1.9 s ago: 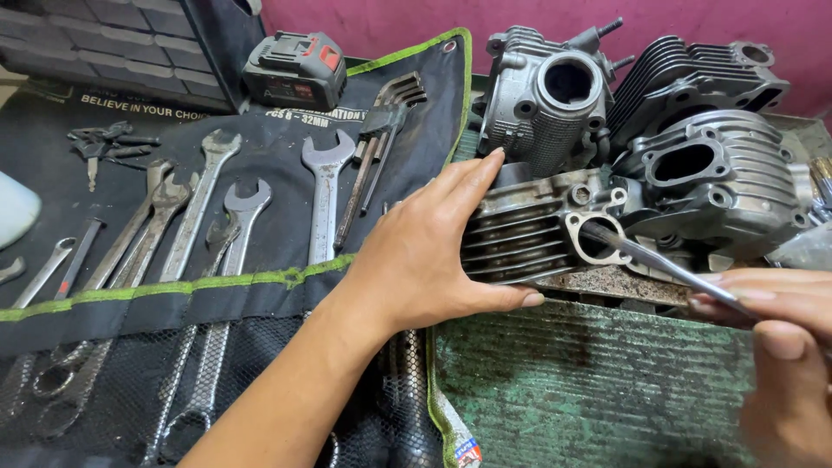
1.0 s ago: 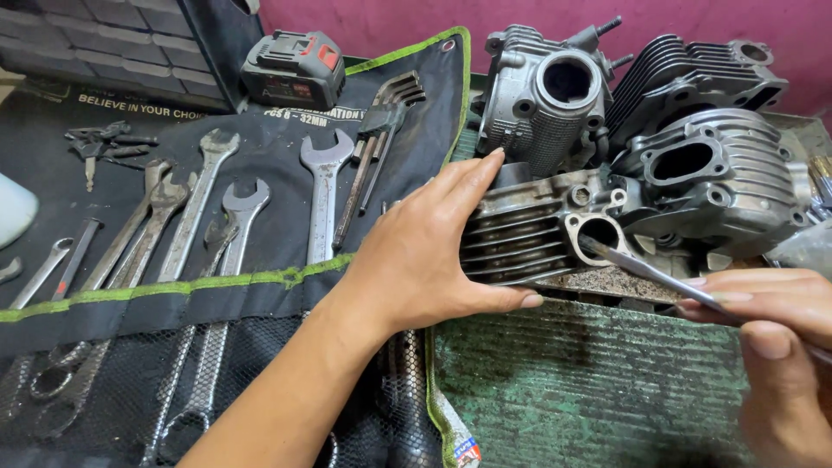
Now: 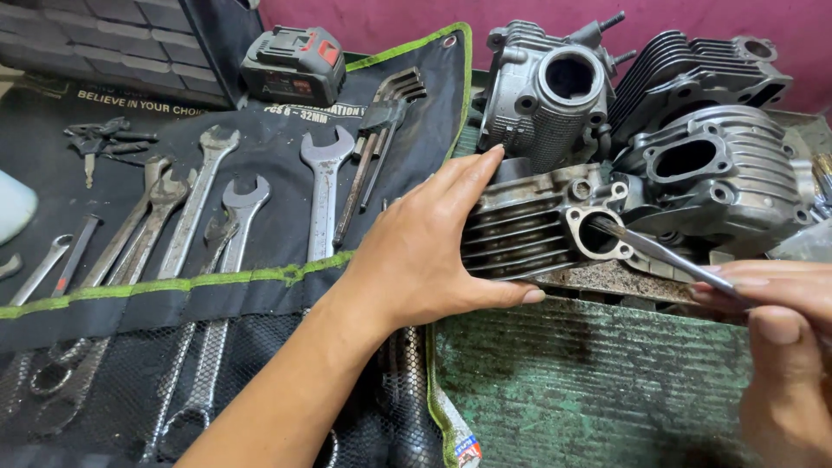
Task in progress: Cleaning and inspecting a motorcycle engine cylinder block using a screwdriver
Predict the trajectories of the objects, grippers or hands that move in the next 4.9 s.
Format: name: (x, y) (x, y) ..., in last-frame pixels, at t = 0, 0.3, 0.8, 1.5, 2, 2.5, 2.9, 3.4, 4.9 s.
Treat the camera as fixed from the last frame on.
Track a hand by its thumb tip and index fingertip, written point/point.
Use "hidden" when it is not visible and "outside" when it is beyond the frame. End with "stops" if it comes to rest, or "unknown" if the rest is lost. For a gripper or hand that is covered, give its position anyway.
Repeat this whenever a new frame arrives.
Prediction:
thin metal-handled cleaning brush: (693, 270) (695, 270) (692, 289) (687, 286) (709, 283) (691, 280) (695, 276) (707, 282) (722, 283)
right hand: (786, 317)/(732, 290) (798, 313)/(742, 289) (795, 318)/(735, 302) (803, 338)/(744, 307) (822, 316)/(750, 303) (798, 340)/(749, 309) (785, 324)/(741, 301) (787, 300)/(741, 300) outside/(774, 331)

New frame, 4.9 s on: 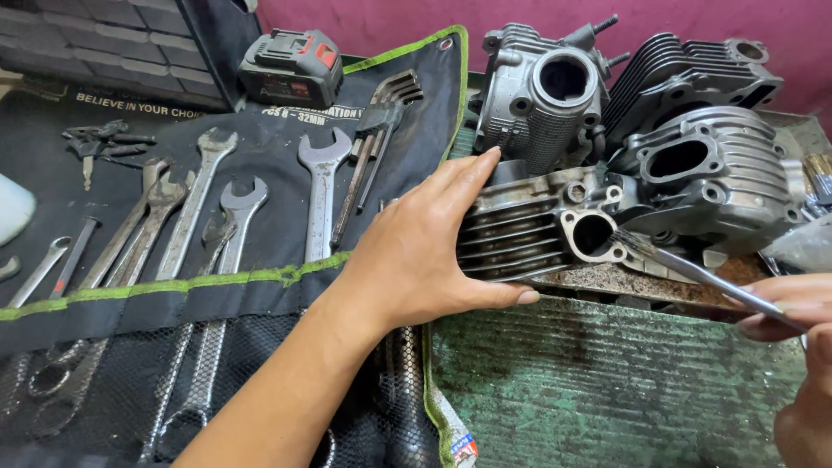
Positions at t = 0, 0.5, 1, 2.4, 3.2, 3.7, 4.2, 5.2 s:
thin metal-handled cleaning brush: (715, 282) (717, 288) (713, 287) (725, 261) (730, 278) (732, 284) (716, 284) (729, 281)
right hand: outside/(767, 329) (830, 343)/(775, 314) (807, 324)/(755, 314) (817, 333)/(780, 320) (793, 359)/(759, 323) (790, 398)/(767, 319) (821, 333)/(755, 317) unknown

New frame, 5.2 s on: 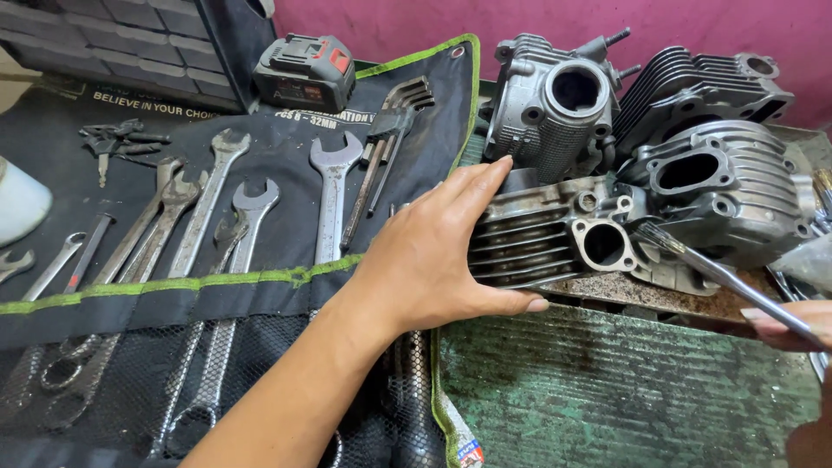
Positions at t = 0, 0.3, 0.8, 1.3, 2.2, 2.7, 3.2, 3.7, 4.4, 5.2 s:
thin metal-handled cleaning brush: (736, 291) (740, 291) (710, 320) (728, 301) (741, 322) (723, 310) (725, 299) (725, 316) (696, 311) (670, 345)

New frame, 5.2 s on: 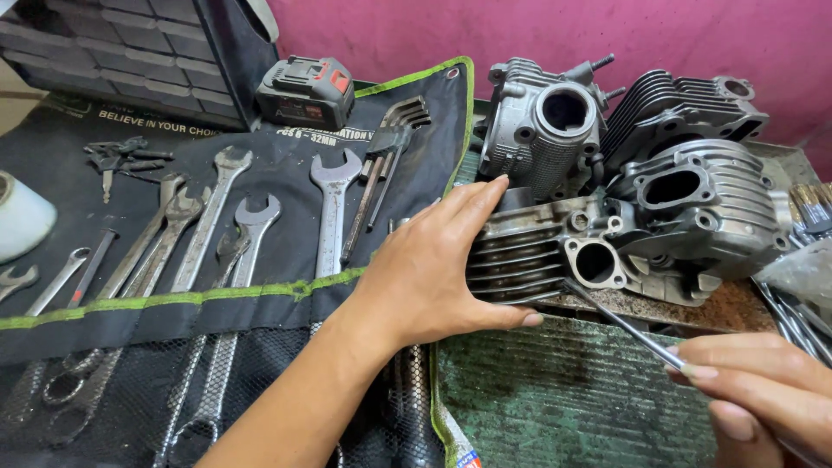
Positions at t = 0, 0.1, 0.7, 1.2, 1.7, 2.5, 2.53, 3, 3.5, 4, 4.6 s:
thin metal-handled cleaning brush: (660, 352) (671, 326) (659, 333) (676, 340) (699, 342) (703, 331) (697, 335) (714, 328) (713, 337) (683, 328) (681, 316)
right hand: (734, 400)/(699, 368) (736, 391)/(702, 358) (723, 397)/(694, 363) (776, 406)/(723, 375) (782, 407)/(726, 385) (801, 400)/(739, 372) (792, 406)/(721, 375) (762, 376)/(733, 361) (774, 411)/(747, 381) (788, 384)/(737, 362) (746, 344)/(717, 332)

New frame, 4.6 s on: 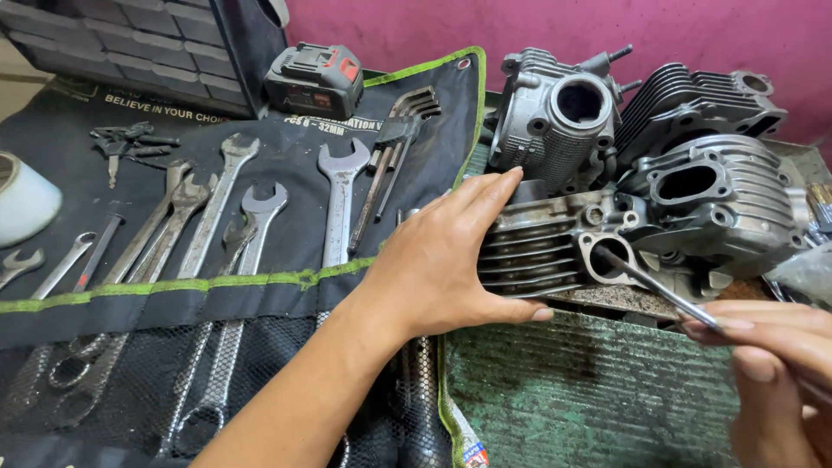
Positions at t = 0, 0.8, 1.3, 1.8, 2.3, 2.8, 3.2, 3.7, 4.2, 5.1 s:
thin metal-handled cleaning brush: (693, 311) (709, 299) (705, 295) (716, 300) (729, 294) (744, 266) (709, 288) (706, 293) (710, 273) (655, 289)
right hand: (761, 340)/(730, 328) (742, 326)/(724, 309) (761, 322)/(737, 311) (748, 319)/(727, 310) (820, 337)/(795, 315) outside/(806, 316) (766, 335)/(751, 310) (755, 353)/(736, 321) (739, 319)/(729, 291) (674, 333)/(669, 301)

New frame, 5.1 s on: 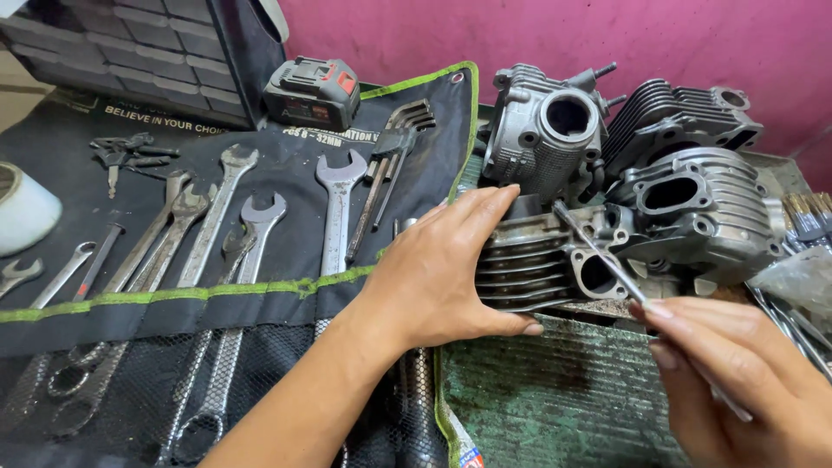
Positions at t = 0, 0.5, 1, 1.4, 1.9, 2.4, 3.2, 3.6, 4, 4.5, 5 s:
thin metal-handled cleaning brush: (640, 296) (667, 293) (706, 288) (701, 293) (679, 307) (604, 347) (632, 351) (640, 352) (636, 358) (644, 344) (660, 358)
right hand: (659, 339)/(653, 308) (674, 333)/(672, 305) (748, 338)/(730, 308) (774, 354)/(742, 322) (725, 379)/(719, 350) (615, 408)/(603, 375) (651, 442)/(647, 389) (676, 434)/(667, 385) (681, 433)/(671, 390) (689, 430)/(672, 384) (740, 435)/(714, 395)

